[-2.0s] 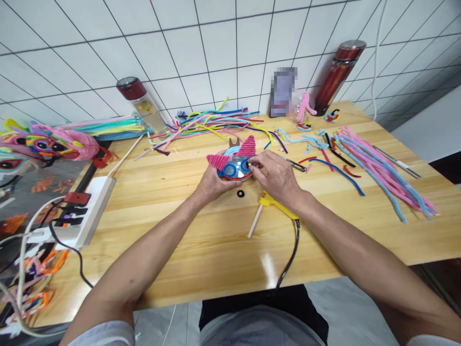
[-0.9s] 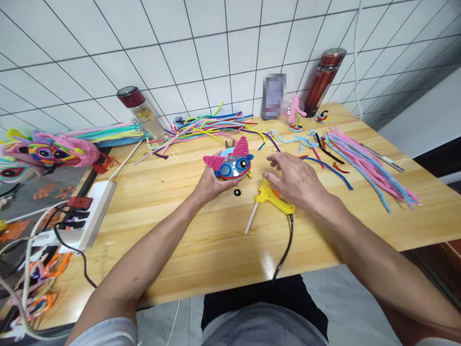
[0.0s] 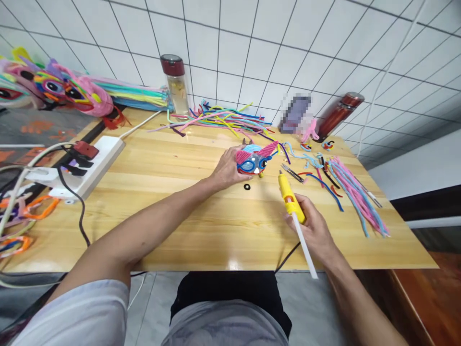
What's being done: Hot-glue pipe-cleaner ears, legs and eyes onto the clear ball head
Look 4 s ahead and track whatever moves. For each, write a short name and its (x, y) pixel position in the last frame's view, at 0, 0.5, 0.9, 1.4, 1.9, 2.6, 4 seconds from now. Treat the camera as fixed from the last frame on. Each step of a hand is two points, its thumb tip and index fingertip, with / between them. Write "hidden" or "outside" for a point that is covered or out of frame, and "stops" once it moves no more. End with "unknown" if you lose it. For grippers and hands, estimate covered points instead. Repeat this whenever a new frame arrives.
yellow hot glue gun: (290, 199) (265, 190) (266, 189) (264, 189) stops
right hand: (283, 213)/(284, 199) (268, 202)/(265, 196) (267, 202)/(267, 202) (266, 202)/(266, 204) (265, 201)/(265, 201) (266, 202)/(265, 202) (266, 201)/(268, 205)

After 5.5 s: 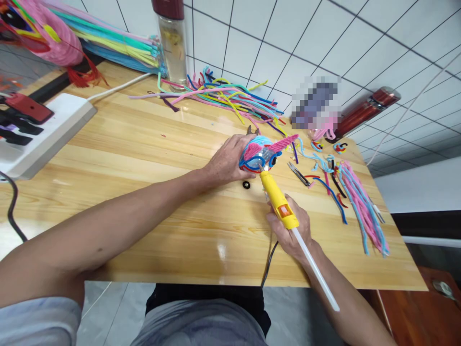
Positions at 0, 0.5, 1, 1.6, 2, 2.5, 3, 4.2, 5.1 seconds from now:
clear ball head with pink pipe-cleaner ears: (259, 155) (257, 154) (252, 142) (251, 142) (256, 149) (257, 154) stops
yellow hot glue gun: (279, 201) (278, 192) (278, 186) stops
black pipe-cleaner eye: (246, 185) (246, 185) (246, 185) (246, 186) (259, 177) (259, 166) stops
left hand: (254, 174)/(260, 136) (253, 173)/(258, 138) (254, 163)/(250, 133) (254, 161)/(245, 127) (254, 167)/(249, 130) (255, 169)/(253, 135) (254, 169)/(253, 136) stops

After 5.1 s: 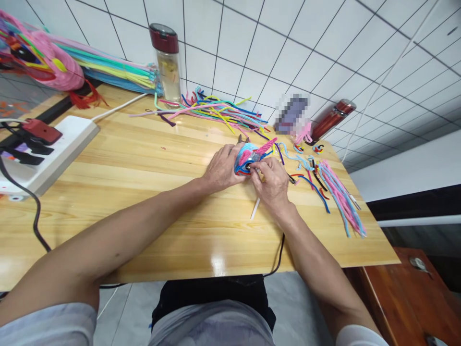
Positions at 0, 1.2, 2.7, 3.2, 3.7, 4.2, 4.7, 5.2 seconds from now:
clear ball head with pink pipe-cleaner ears: (247, 159) (253, 156) (279, 155) (275, 156) (267, 156) (273, 158) stops
black pipe-cleaner eye: (249, 166) (247, 159) (271, 159) (267, 160) (256, 159) (262, 161) stops
left hand: (246, 174)/(245, 144) (260, 175)/(253, 142) (288, 167)/(272, 138) (282, 166)/(268, 136) (258, 159)/(256, 139) (266, 164)/(263, 143) (267, 163)/(264, 140) (273, 165)/(265, 143)
right hand: (253, 167)/(249, 168) (283, 160)/(283, 153) (282, 179)/(274, 155) (279, 180)/(274, 159) (268, 180)/(276, 157) (268, 180)/(273, 161) stops

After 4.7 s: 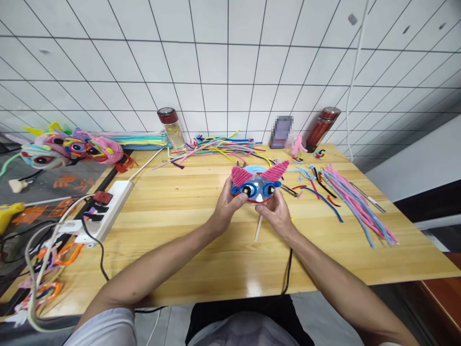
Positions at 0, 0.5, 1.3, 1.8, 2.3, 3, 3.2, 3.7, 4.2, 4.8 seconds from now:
left hand: (246, 193)/(245, 172) (250, 195)/(246, 175) (258, 206)/(245, 174) (244, 193)/(244, 174) (246, 192)/(244, 178) (242, 190)/(241, 178) (241, 189)/(240, 176) (242, 190)/(242, 176) stops
right hand: (255, 205)/(260, 184) (254, 206)/(259, 184) (256, 206)/(259, 186) (257, 207)/(259, 183) (256, 209)/(258, 185) (264, 205)/(257, 185) (273, 191)/(258, 183) (266, 191)/(257, 183) stops

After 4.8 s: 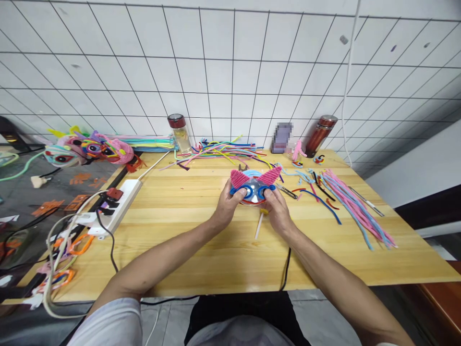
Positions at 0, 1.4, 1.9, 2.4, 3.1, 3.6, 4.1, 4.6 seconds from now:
left hand: (246, 188)/(245, 177) (247, 193)/(248, 176) (243, 190)/(245, 178) (249, 196)/(245, 180) (255, 204)/(246, 179) (263, 211)/(250, 177) (249, 195)/(248, 180) (259, 207)/(247, 178)
right hand: (264, 189)/(258, 184) (268, 190)/(260, 188) (271, 190)/(259, 189) (270, 190)/(259, 189) (271, 190)/(260, 191) (272, 190)/(260, 192) (271, 190)/(259, 190) (277, 184)/(258, 185)

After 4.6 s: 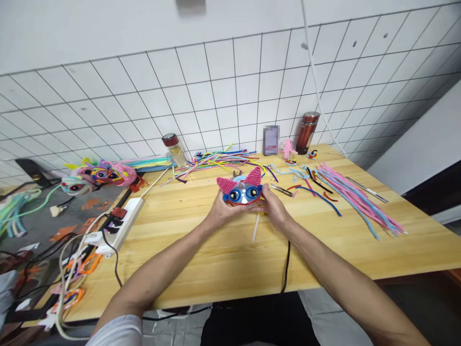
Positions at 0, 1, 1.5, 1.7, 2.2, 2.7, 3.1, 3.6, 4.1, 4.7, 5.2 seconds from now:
clear ball head with pink pipe-cleaner ears: (241, 191) (225, 204) (227, 205) (225, 199) (229, 201) (229, 199) (228, 199) (230, 196) stops
yellow hot glue gun: (265, 207) (265, 207) (265, 207) (265, 207) (265, 207) (265, 205) (262, 201) (271, 204) (216, 233) (178, 202) (179, 196)
black pipe-cleaner eye: (234, 195) (216, 209) (220, 208) (219, 202) (223, 204) (221, 201) (221, 200) (224, 196) (226, 192) stops
left hand: (249, 207)/(237, 181) (233, 221)/(228, 198) (234, 222)/(225, 198) (235, 213)/(225, 195) (236, 214)/(227, 194) (233, 212)/(226, 196) (233, 212)/(224, 196) (229, 208)/(221, 192) (174, 187)/(177, 192) (165, 213)/(166, 222) (190, 206)/(187, 200)
right hand: (262, 182)/(248, 186) (278, 177)/(279, 169) (275, 186)/(277, 178) (272, 188)/(273, 180) (274, 192)/(273, 187) (272, 214)/(273, 207) (271, 209)/(265, 200) (280, 215)/(274, 204) (228, 242)/(221, 230) (180, 212)/(182, 204) (237, 215)/(233, 212)

